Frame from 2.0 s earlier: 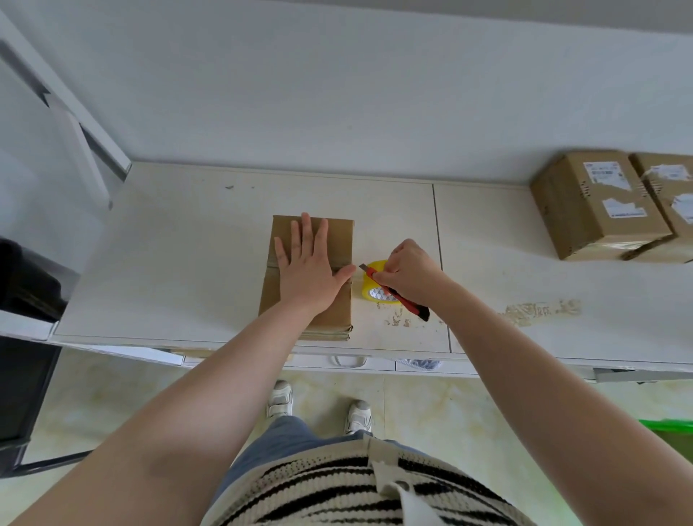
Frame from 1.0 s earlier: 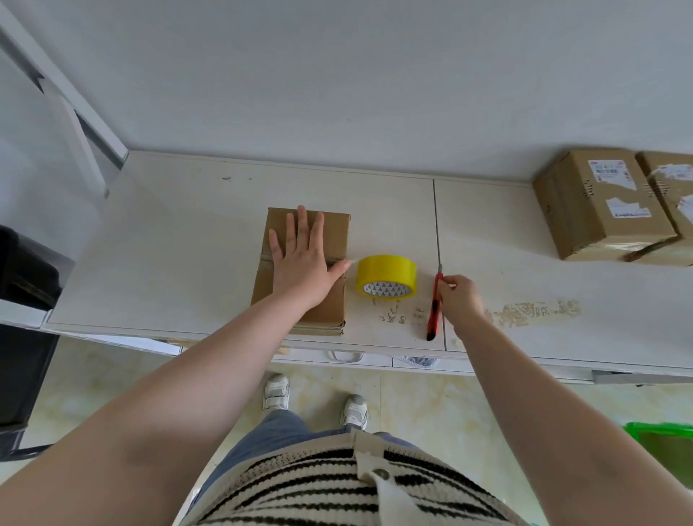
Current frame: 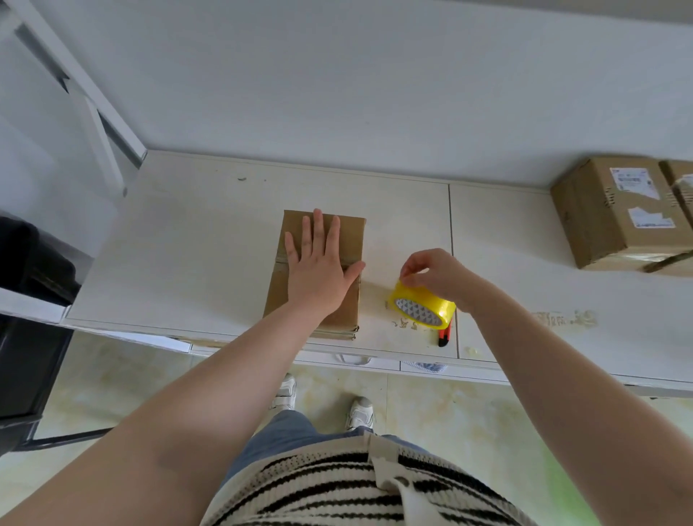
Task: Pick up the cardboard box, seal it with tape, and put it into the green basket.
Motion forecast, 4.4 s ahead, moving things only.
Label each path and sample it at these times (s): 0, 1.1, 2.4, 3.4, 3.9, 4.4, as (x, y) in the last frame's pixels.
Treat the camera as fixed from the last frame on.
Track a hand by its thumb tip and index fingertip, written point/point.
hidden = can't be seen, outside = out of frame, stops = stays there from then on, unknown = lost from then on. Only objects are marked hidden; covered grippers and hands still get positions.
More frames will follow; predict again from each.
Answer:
yellow tape roll: (421, 306) (407, 275) (405, 262) (421, 291) stops
left hand: (360, 258)/(332, 215) (406, 240)/(399, 250) (392, 222)/(395, 232) (305, 253)/(287, 265) (320, 246)/(286, 203) (347, 243)/(329, 201)
right hand: (405, 281)/(401, 280) (412, 249)/(422, 232) (431, 243)/(414, 246) (350, 272)/(344, 278) (350, 263)/(342, 272) (352, 265)/(349, 268)

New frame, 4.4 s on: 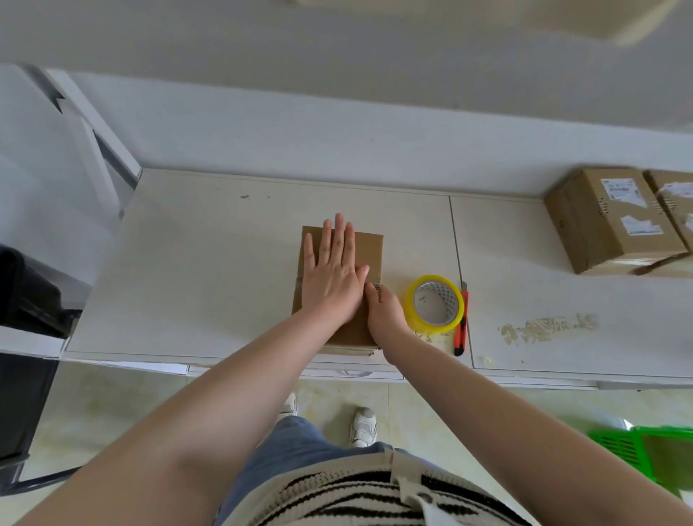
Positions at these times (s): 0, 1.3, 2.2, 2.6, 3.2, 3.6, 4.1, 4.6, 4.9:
yellow tape roll: (434, 304) (434, 304) (412, 262) (401, 269) (408, 273) (411, 275) (410, 276) (408, 269) (414, 263)
left hand: (363, 260)/(345, 219) (335, 268)/(303, 232) (404, 263)/(398, 238) (384, 259)/(377, 264) (370, 265)/(378, 259) (383, 267)/(384, 262) (384, 261)/(392, 254) (362, 264)/(382, 259) (381, 253)/(391, 266)
right hand: (369, 282)/(363, 284) (394, 278)/(411, 271) (436, 280)/(423, 273) (412, 281)/(406, 276) (420, 267)/(409, 273) (419, 263)/(409, 270) (421, 263)/(410, 270) (418, 270)/(413, 262) (423, 261)/(417, 250)

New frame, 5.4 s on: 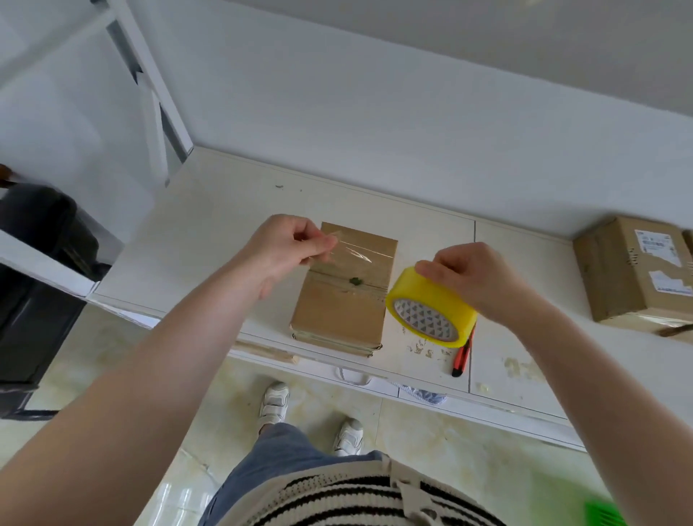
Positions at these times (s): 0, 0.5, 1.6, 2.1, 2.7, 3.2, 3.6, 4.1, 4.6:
small brown cardboard box: (348, 287) (348, 287) (345, 286) (347, 286) (337, 282) (317, 275) (307, 267) (330, 274) (330, 278)
yellow tape roll: (431, 307) (396, 278) (420, 285) (420, 295) (409, 285) (393, 284) (372, 271) (386, 260) (372, 257)
left hand: (337, 238)/(326, 248) (302, 259)/(299, 265) (313, 253)/(301, 278) (313, 252)/(303, 282) (345, 257)/(300, 232) (308, 246)/(280, 222) (336, 232)/(298, 229) (341, 246)/(317, 242) (324, 240)/(333, 258)
right hand: (416, 260)/(452, 289) (365, 239)/(397, 253) (393, 250)/(424, 270) (397, 266)/(414, 283) (392, 253)/(412, 275) (361, 251)/(389, 268) (326, 234)/(366, 248) (343, 229)/(382, 246) (333, 222)/(376, 241)

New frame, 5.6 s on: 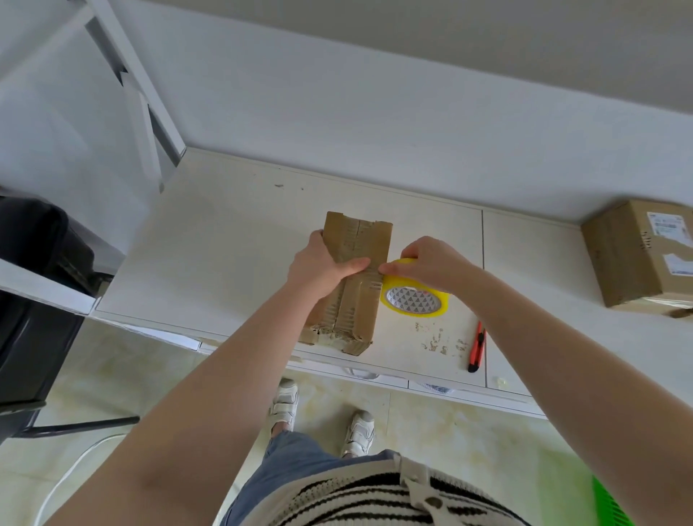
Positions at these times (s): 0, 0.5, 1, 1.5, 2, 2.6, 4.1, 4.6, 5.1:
small brown cardboard box: (349, 282) (353, 284) (353, 285) (337, 284) (333, 283) (333, 293) (367, 288) (359, 287) (334, 288)
yellow tape roll: (416, 291) (421, 275) (417, 273) (399, 273) (381, 269) (412, 299) (431, 279) (423, 275) (369, 271)
left hand: (372, 259)/(329, 237) (361, 249)/(325, 212) (376, 253)/(345, 216) (346, 235)/(311, 216) (323, 245)/(302, 223) (307, 258)/(314, 254) (359, 251)/(333, 232) (368, 254)/(343, 241) (312, 251)/(306, 245)
right hand: (376, 266)/(408, 279) (382, 242)/(415, 264) (389, 238)/(425, 255) (369, 244)/(398, 264) (361, 235)/(389, 258) (375, 276)/(407, 288) (378, 258)/(417, 262) (390, 240)/(425, 255) (328, 238)/(363, 258)

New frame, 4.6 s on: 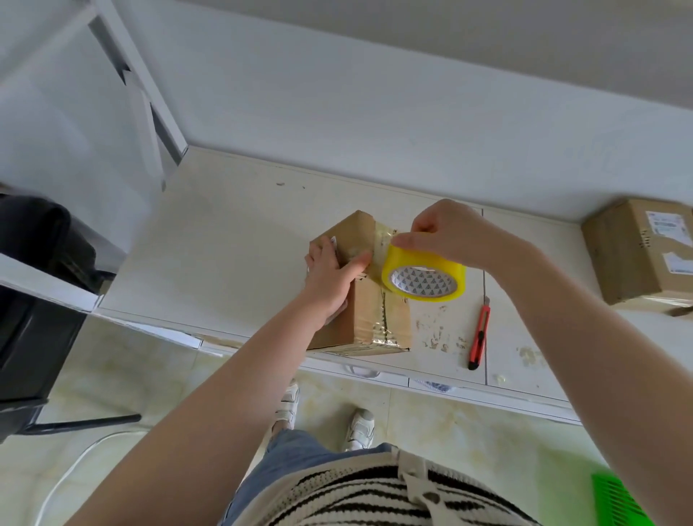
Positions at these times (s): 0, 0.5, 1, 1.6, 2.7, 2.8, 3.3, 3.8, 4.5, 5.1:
small brown cardboard box: (361, 284) (336, 285) (335, 288) (361, 284) (346, 291) (345, 295) (346, 296) (358, 295) stops
yellow tape roll: (423, 272) (369, 269) (413, 287) (432, 284) (430, 284) (419, 285) (441, 296) (424, 310) (434, 303) (443, 299)
left hand: (369, 251)/(344, 239) (314, 248)/(308, 243) (310, 252)/(324, 258) (348, 259)/(351, 270) (326, 250)/(295, 248) (320, 255)/(302, 253) (330, 261)/(324, 277) (379, 270)/(367, 228) (390, 270)/(378, 230) (402, 275)/(389, 233)
right hand: (391, 238)/(426, 253) (330, 236)/(364, 256) (371, 257)/(412, 268) (389, 256)/(426, 272) (394, 255)/(430, 269) (384, 259)/(414, 273) (389, 273)/(426, 281) (386, 284)/(418, 298) (407, 276)/(438, 293) (410, 275)/(434, 291)

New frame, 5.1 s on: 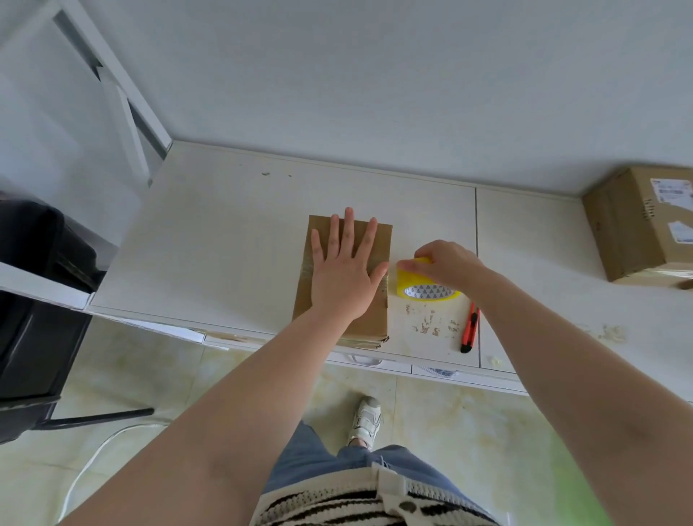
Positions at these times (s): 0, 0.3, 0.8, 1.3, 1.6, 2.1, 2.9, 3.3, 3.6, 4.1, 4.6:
yellow tape roll: (428, 281) (427, 282) (422, 281) (422, 281) (422, 281) (422, 281) (422, 281) (422, 281) (422, 281) (424, 291) (437, 296)
red utility knife: (470, 323) (470, 323) (474, 316) (430, 237) (422, 270) (425, 296) (468, 265) (470, 324) stops
left hand: (384, 258)/(369, 215) (386, 257)/(370, 214) (383, 259)/(367, 215) (384, 260)/(366, 217) (381, 259)/(366, 214) (382, 259)/(366, 215) (382, 259)/(366, 214) (381, 260)/(367, 214) (376, 256)/(359, 212) (374, 258)/(358, 213) (427, 263)/(420, 264)
right hand: (394, 258)/(422, 274) (398, 259)/(424, 271) (468, 312)/(482, 311) (423, 223)/(419, 247) (412, 260)/(403, 270) (411, 278)/(421, 294) (473, 252)/(467, 269) (463, 266)/(472, 262) (395, 264)/(389, 251) (402, 271)/(400, 270) (431, 259)/(432, 259)

